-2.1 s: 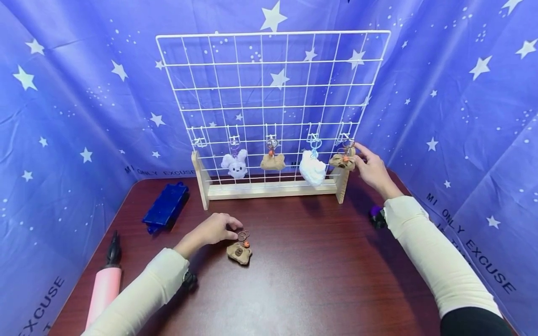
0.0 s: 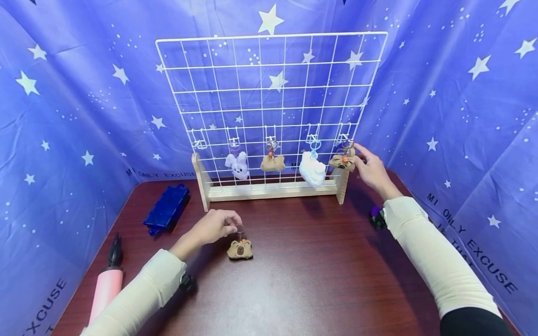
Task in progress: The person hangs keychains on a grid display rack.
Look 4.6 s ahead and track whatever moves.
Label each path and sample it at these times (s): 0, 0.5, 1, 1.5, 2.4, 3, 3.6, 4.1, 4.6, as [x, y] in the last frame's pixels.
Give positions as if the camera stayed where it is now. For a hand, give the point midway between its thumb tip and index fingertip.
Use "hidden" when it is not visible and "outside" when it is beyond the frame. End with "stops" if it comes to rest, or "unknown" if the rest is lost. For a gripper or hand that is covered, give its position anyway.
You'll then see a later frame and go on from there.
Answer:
brown plush capybara keychain: [240, 249] [239, 234] [233, 225] [230, 218] [221, 204] [217, 191] [207, 175] [203, 166] [204, 165]
left hand: [241, 230] [237, 218] [232, 211] [228, 204] [220, 187] [211, 171] [200, 154] [195, 145] [197, 145]

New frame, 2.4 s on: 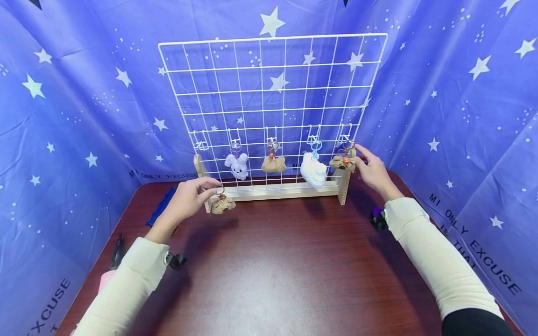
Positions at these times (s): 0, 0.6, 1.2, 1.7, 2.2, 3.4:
brown plush capybara keychain: [223, 204] [219, 191] [208, 176] [204, 167] [206, 166] [207, 163]
left hand: [221, 188] [213, 172] [202, 155] [197, 146] [199, 146] [192, 155]

